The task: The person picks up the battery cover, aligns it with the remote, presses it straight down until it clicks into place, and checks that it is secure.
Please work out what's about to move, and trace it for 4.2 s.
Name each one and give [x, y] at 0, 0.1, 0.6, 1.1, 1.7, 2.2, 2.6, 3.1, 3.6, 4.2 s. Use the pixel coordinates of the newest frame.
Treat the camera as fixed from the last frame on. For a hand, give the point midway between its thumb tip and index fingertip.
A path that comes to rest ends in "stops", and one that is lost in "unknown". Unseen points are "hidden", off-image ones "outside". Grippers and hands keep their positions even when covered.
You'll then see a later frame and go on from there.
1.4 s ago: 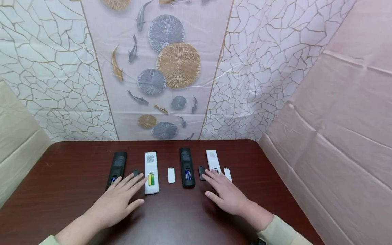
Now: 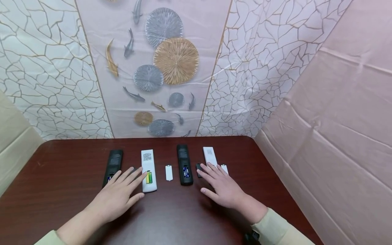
white remote control: [211, 160] [211, 160] [211, 160] [211, 160] [211, 160] [211, 160] [214, 161] [214, 158] [219, 161] [222, 164]
right hand: [203, 178] [203, 178] [212, 173] [226, 166] [228, 165] [227, 166] stops

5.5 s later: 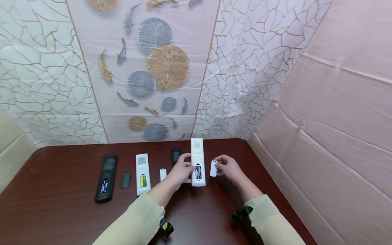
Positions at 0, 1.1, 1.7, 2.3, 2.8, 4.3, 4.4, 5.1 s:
white remote control: [198, 162] [180, 165] stops
white battery cover: [214, 168] [200, 170] [190, 171] [182, 175] stops
left hand: [197, 158] [179, 161] stops
right hand: [218, 162] [204, 163] [194, 163] [187, 166] [185, 167] [188, 161] stops

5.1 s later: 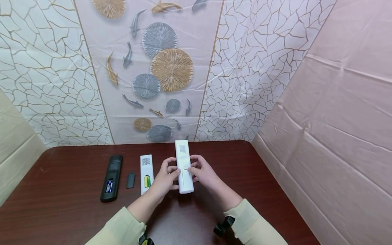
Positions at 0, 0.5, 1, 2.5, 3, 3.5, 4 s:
white remote control: [184, 166] [184, 167] [183, 166] [204, 166] [210, 171] [213, 170] [214, 168]
white battery cover: [186, 178] [186, 178] [186, 178] [205, 176] [212, 181] [216, 180] [215, 177]
left hand: [182, 163] [182, 163] [182, 162] [203, 162] [210, 167] stops
right hand: [193, 162] [193, 162] [193, 161] [218, 167] [223, 169] stops

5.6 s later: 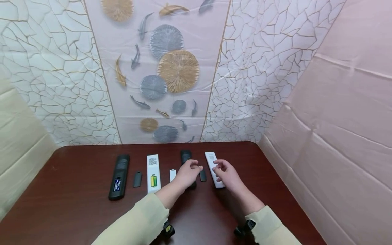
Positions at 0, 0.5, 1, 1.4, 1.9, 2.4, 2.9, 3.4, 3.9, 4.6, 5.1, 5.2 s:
black remote control: [186, 158] [186, 158] [187, 168] [189, 167] [188, 168] [189, 168] [189, 169] [188, 169] [189, 168] [190, 168] [190, 164] [190, 164]
left hand: [205, 163] [198, 161] [194, 159] [193, 160] [192, 162] [192, 160] [192, 159] [192, 158] [188, 158] [191, 157] [189, 153] [188, 153]
right hand: [217, 164] [208, 164] [201, 164] [201, 166] [201, 169] [202, 168] [202, 170] [202, 170] [201, 171] [203, 168] [204, 165] [205, 165]

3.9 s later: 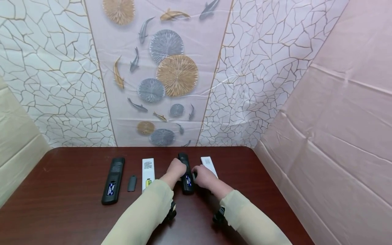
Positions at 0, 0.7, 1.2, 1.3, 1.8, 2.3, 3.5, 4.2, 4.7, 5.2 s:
black battery cover: [194, 176] [196, 179] [198, 176] [198, 176] [197, 176] [197, 175] [188, 181] stops
right hand: [197, 175] [199, 173] [201, 170] [201, 169] [201, 169] [200, 168] [191, 173] [190, 175] [190, 175] [193, 170]

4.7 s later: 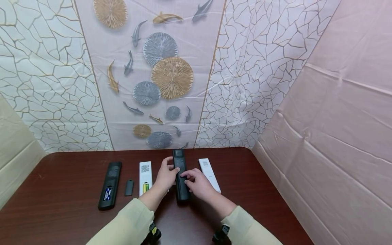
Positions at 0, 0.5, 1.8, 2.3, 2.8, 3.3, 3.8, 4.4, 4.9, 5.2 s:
black remote control: [181, 176] [181, 176] [182, 177] [183, 177] [187, 175] [189, 177] stops
black battery cover: [183, 186] [183, 186] [183, 188] [184, 188] [188, 185] stops
left hand: [179, 161] [180, 161] [182, 160] [182, 161] [187, 161] [189, 164] [190, 165] [191, 167] [191, 168] [187, 167]
right hand: [187, 177] [190, 172] [191, 170] [192, 171] [204, 174] [209, 176] [209, 176] [209, 176] [207, 176] [203, 176]

